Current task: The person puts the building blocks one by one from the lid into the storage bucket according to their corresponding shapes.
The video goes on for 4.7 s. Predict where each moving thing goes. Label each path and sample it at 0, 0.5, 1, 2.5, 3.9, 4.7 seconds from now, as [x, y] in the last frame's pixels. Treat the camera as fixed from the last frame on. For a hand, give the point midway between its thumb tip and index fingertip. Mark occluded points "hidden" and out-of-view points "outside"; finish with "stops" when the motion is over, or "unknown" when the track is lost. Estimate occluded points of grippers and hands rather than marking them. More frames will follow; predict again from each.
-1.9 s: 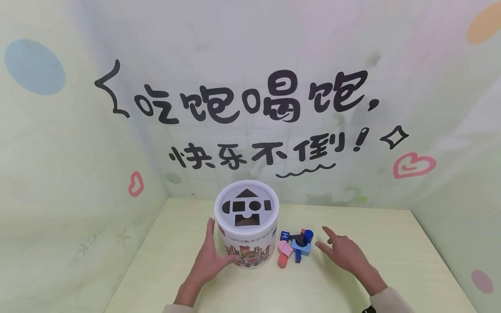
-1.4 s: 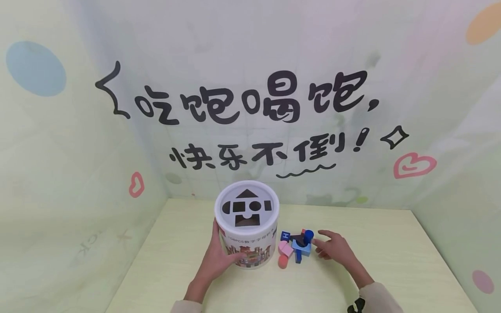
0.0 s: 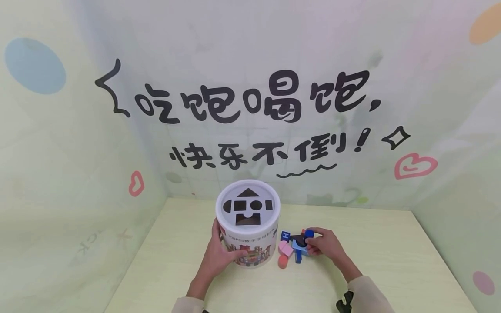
dark blue cylinder block: [309, 235] [311, 232] [310, 231] [289, 244] [277, 218] [269, 208]
right hand: [300, 235] [302, 231] [300, 232] [278, 245] [268, 217] [259, 207]

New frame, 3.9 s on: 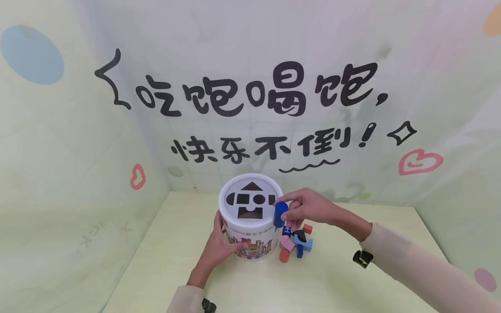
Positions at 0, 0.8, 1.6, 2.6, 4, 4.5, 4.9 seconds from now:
dark blue cylinder block: [280, 214] [272, 204] [263, 196] hidden hidden hidden hidden
right hand: [270, 212] [262, 202] [254, 194] [251, 192] [280, 204] [285, 219] [287, 230]

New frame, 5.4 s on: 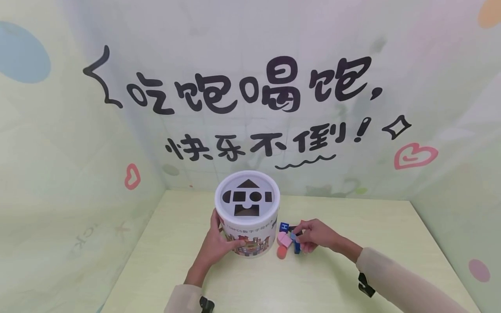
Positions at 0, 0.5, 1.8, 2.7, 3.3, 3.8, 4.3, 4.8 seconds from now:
dark blue flat rectangular block: [297, 248] [297, 247] [297, 248] [297, 231] [291, 224] [286, 220] [284, 215] [277, 199]
right hand: [287, 236] [290, 241] [288, 250] [288, 231] [283, 224] [278, 220] [275, 216] [271, 198]

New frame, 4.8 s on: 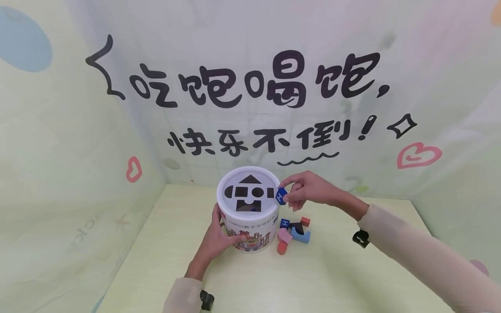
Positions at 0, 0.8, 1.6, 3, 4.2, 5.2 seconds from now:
dark blue flat rectangular block: [281, 196] [273, 189] hidden hidden hidden hidden
right hand: [274, 195] [265, 188] [265, 188] [289, 192] [294, 221] [295, 236]

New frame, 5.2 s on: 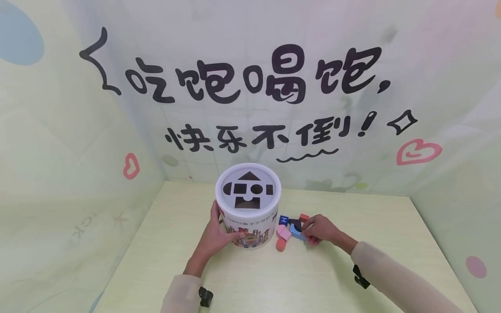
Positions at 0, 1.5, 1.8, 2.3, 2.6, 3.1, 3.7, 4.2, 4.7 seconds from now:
light blue arch block: [298, 232] [298, 220] [296, 216] [293, 208] [293, 204] [295, 185] [293, 175] [281, 178] [270, 187]
right hand: [294, 233] [295, 224] [294, 219] [290, 210] [290, 205] [293, 188] [291, 177] [279, 180] [268, 188]

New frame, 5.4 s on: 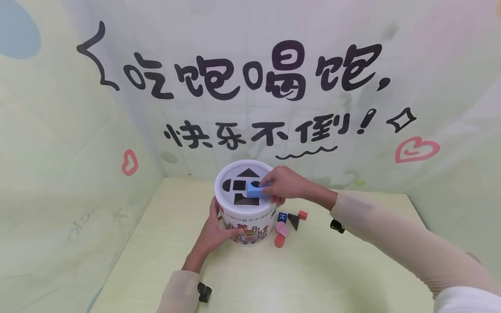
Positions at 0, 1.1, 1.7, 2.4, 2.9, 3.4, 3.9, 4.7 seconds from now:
light blue arch block: [256, 190] [246, 199] hidden hidden hidden hidden hidden hidden
right hand: [254, 192] [242, 200] [253, 196] [269, 188] [280, 190] [278, 201] [275, 214] [272, 233]

